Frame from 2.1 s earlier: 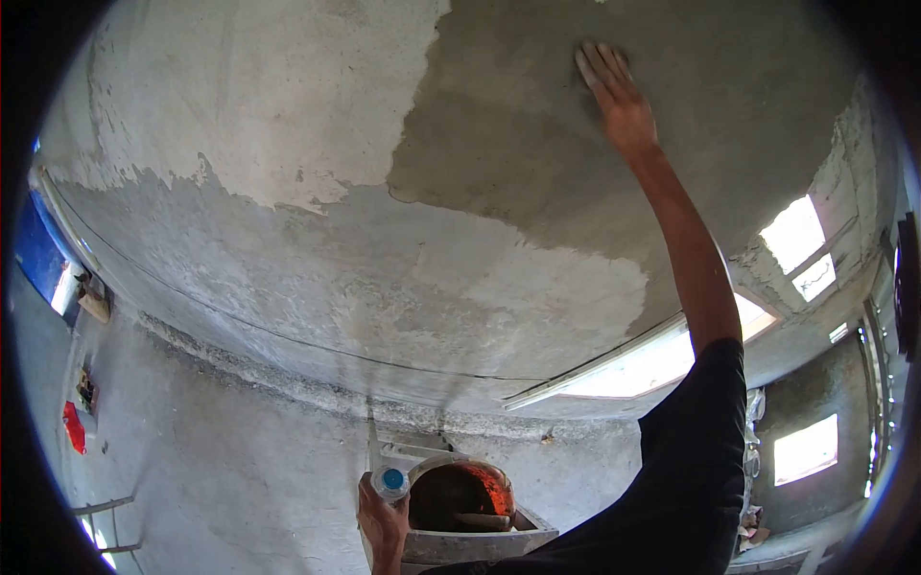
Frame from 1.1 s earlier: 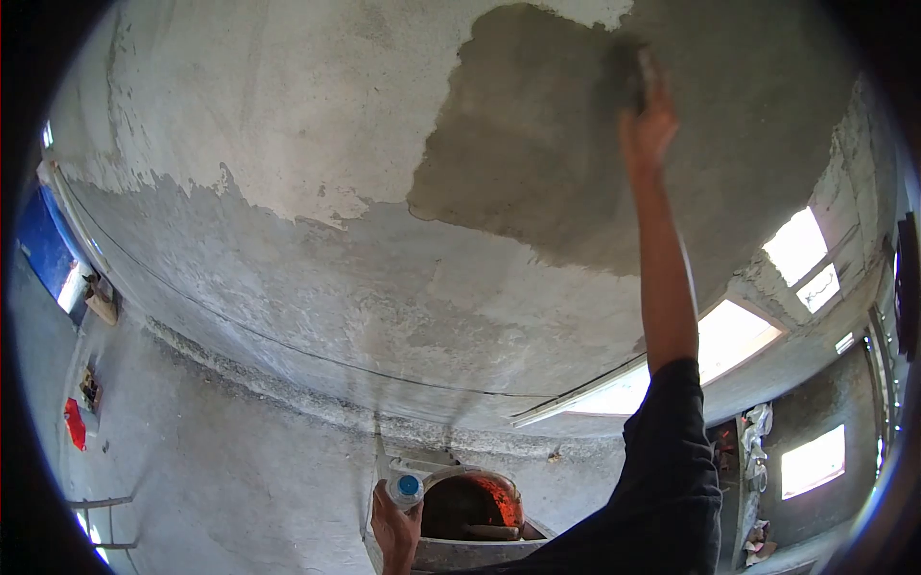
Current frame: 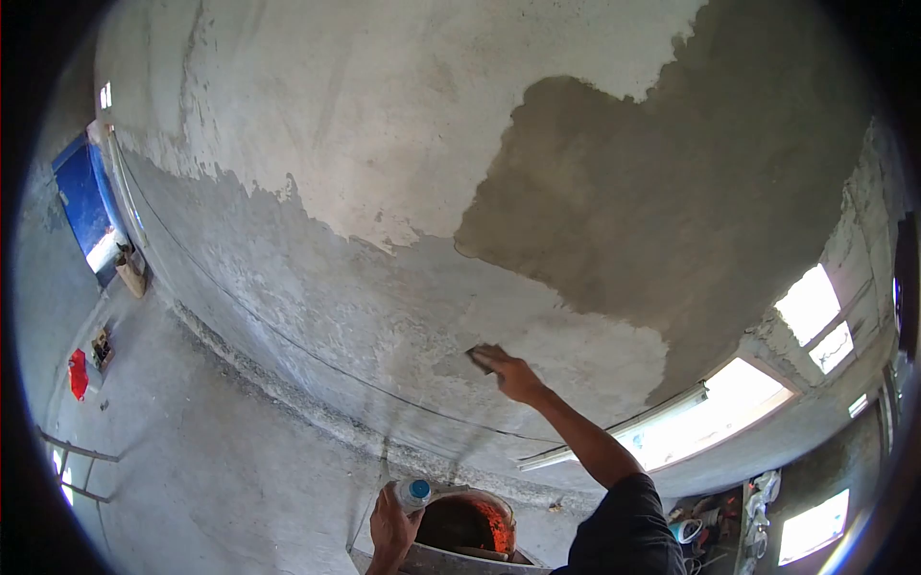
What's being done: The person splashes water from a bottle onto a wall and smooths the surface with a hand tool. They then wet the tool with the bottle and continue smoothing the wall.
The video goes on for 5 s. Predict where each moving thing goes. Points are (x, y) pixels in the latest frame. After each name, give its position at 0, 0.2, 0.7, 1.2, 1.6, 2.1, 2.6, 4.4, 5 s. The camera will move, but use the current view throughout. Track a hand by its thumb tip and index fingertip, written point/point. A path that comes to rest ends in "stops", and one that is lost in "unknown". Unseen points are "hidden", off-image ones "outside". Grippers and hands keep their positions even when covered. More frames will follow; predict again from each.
clear plastic water bottle with blue cap: (412, 494) (413, 495) (411, 493) (411, 491) (412, 492) (477, 510) (511, 527) (600, 544) (431, 464)
folded cement-covered smoothing pad: (482, 358) (586, 249) (485, 279) (560, 209) (518, 450) (560, 520) (566, 527) outside outside
left hand: (423, 509)/(395, 485) (422, 510)/(395, 485) (419, 509)/(393, 484) (419, 506)/(392, 483) (424, 505)/(396, 482) (487, 519)/(483, 491) (513, 541)/(516, 512) (589, 547)/(618, 546) (460, 474)/(437, 452)
right hand: (505, 367)/(470, 348) (588, 281)/(587, 245) (509, 288)/(490, 262) (553, 241)/(545, 214) (519, 452)/(517, 437) (578, 516)/(562, 508) (571, 528)/(563, 520) outside/(610, 574) outside

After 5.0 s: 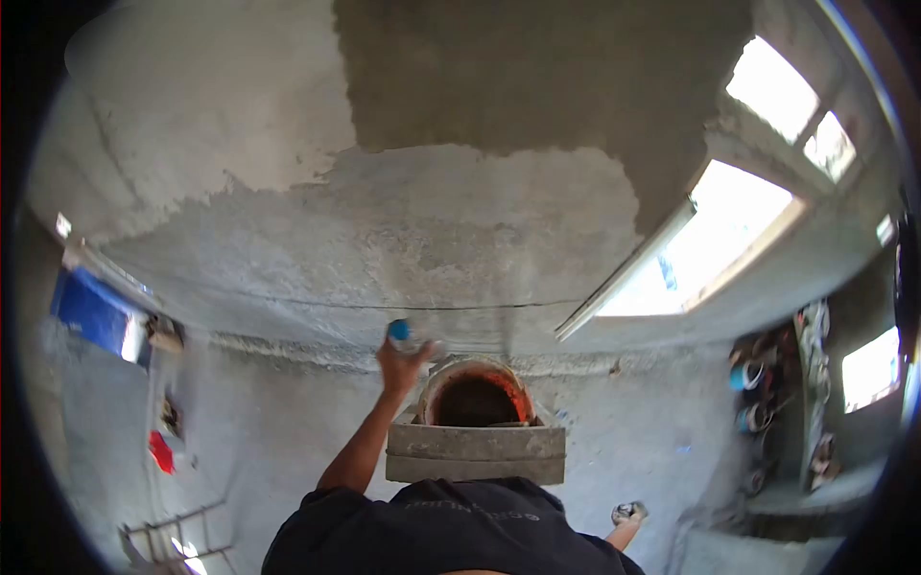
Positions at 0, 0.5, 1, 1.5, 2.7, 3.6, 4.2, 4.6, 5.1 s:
clear plastic water bottle with blue cap: (404, 342) (370, 397) (386, 396) (395, 398) stops
folded cement-covered smoothing pad: (629, 513) (599, 287) (412, 1) (412, 14) (419, 105) (411, 39) (418, 13) (409, 64) (426, 107)
left hand: (433, 344)/(409, 330) (384, 390)/(357, 385) (399, 395)/(374, 384) (409, 398)/(382, 385) stops
right hand: (638, 500)/(636, 499) (588, 282)/(587, 285) (416, 32)/(386, 14) (424, 30)/(390, 11) (442, 113)/(404, 100) (428, 49)/(405, 23) (426, 47)/(409, 16) (425, 82)/(396, 63) (436, 125)/(409, 107)

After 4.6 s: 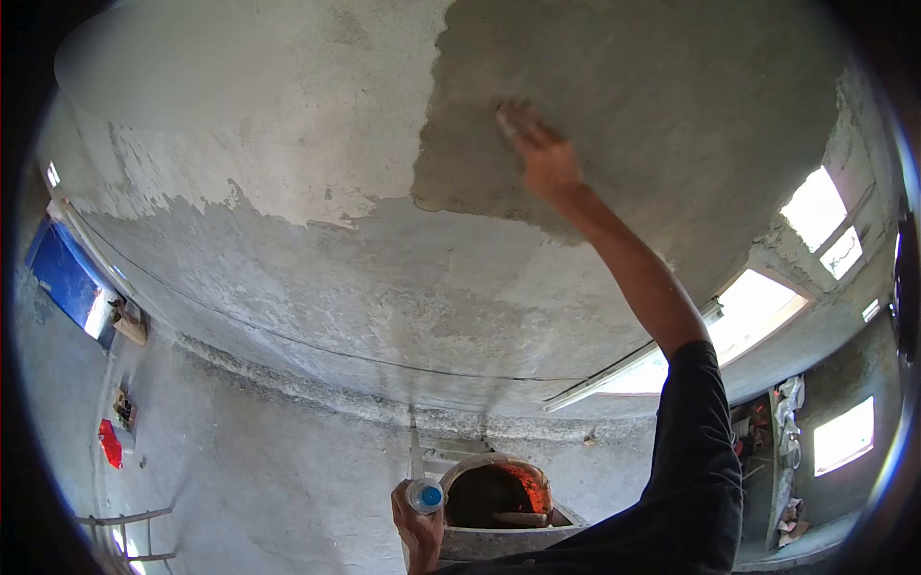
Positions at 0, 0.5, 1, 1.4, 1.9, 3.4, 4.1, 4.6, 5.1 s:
clear plastic water bottle with blue cap: (424, 496) (423, 497) (422, 496) (421, 496) hidden (413, 492) (477, 519) (510, 547) (518, 566)
folded cement-covered smoothing pad: (514, 119) (509, 173) (543, 95) (630, 84) (617, 75) (595, 550) (605, 491) (590, 493) (577, 493)
right hand: (523, 146)/(501, 113) (511, 197)/(492, 170) (547, 134)/(533, 88) (618, 82)/(640, 41) (603, 88)/(620, 40) (598, 537)/(595, 542) (620, 488)/(609, 477) (594, 491)/(586, 480) (581, 492)/(571, 479)

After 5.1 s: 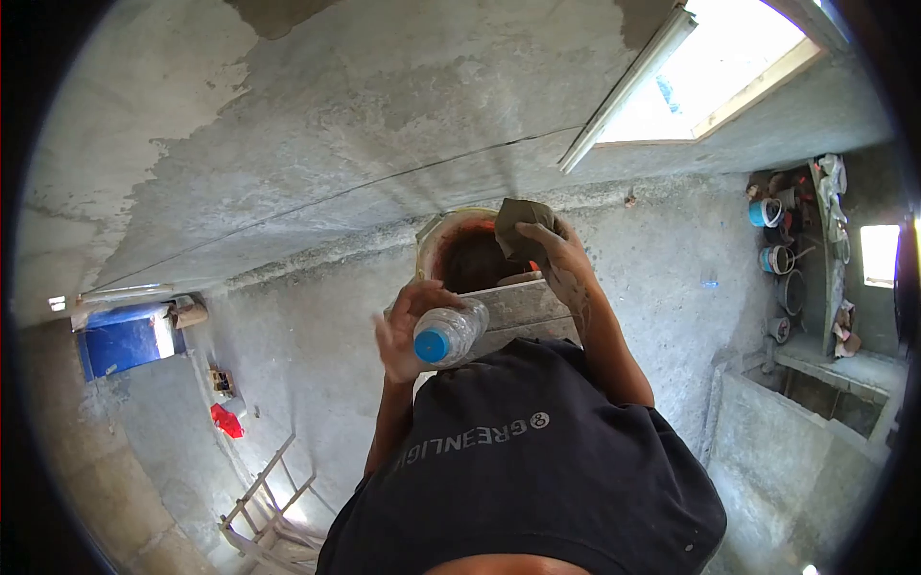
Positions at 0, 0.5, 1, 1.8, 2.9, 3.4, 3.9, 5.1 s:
folded cement-covered smoothing pad: (524, 229) (497, 236) (492, 239) (484, 222) (484, 227) (495, 238) (492, 241) (492, 231)
left hand: (379, 316)/(437, 284) (481, 252)/(468, 251) (466, 261)/(469, 258) (450, 211)/(458, 208) (477, 246)/(473, 200) (454, 237)/(459, 201) (460, 214)/(458, 192) (479, 214)/(491, 224)
right hand: (522, 224)/(515, 213) (498, 235)/(503, 226) (507, 230)/(499, 217) (511, 246)/(518, 204) (491, 246)/(498, 202) (533, 217)/(519, 213) (515, 235)/(501, 217) (506, 231)/(506, 219)

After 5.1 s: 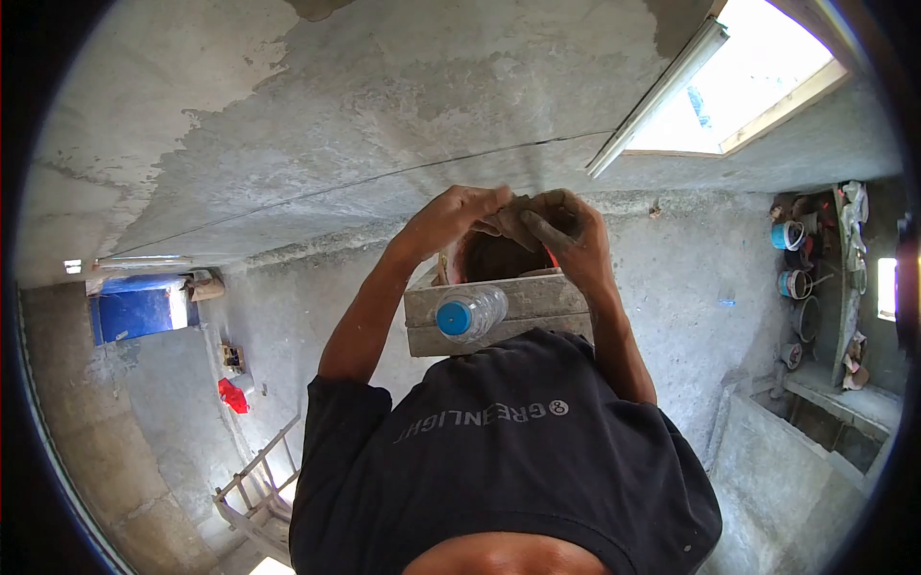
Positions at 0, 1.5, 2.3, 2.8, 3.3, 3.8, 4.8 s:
clear plastic water bottle with blue cap: (471, 312) (471, 312) (471, 312) (471, 312) (440, 254) (406, 211) (428, 203)
folded cement-covered smoothing pad: (518, 218) (524, 186) (510, 194) (536, 209) (497, 66) outside outside
left hand: (507, 199)/(517, 212) (511, 196)/(509, 183) (493, 193)/(485, 185) (460, 346)/(448, 267) (479, 276)/(453, 239) (435, 210)/(401, 201) (453, 218)/(418, 196)
right hand: (532, 220)/(532, 208) (555, 194)/(555, 163) (516, 189)/(501, 186) (537, 206)/(536, 199) (496, 63)/(495, 55) outside outside

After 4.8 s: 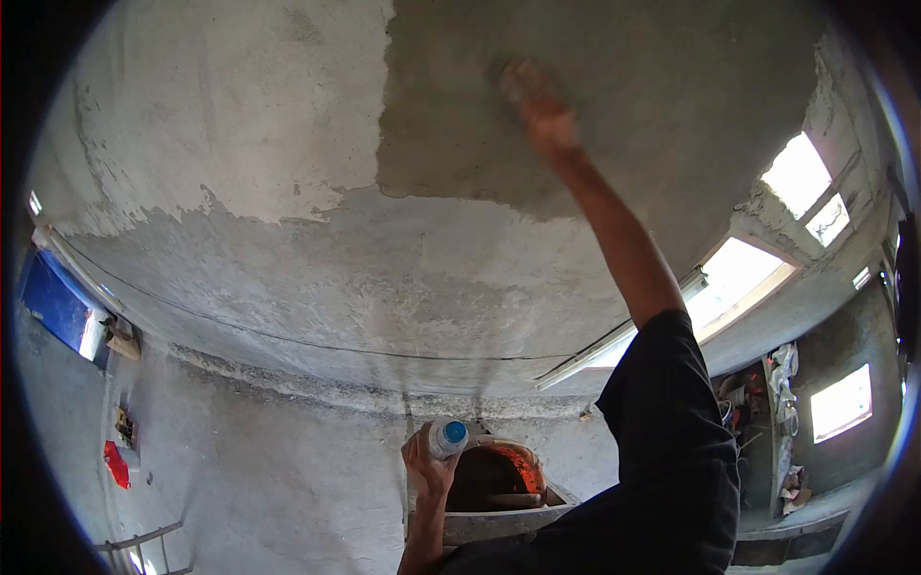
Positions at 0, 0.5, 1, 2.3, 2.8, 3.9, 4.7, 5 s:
folded cement-covered smoothing pad: (520, 82) (498, 117) (496, 66) (484, 53) (517, 16) (507, 39) (519, 29) (484, 85)
right hand: (524, 107)/(505, 80) (513, 134)/(487, 111) (500, 86)/(482, 59) (496, 83)/(466, 43) (510, 46)/(497, 9) (517, 54)/(487, 27) (521, 60)/(499, 15) (511, 106)/(477, 78)

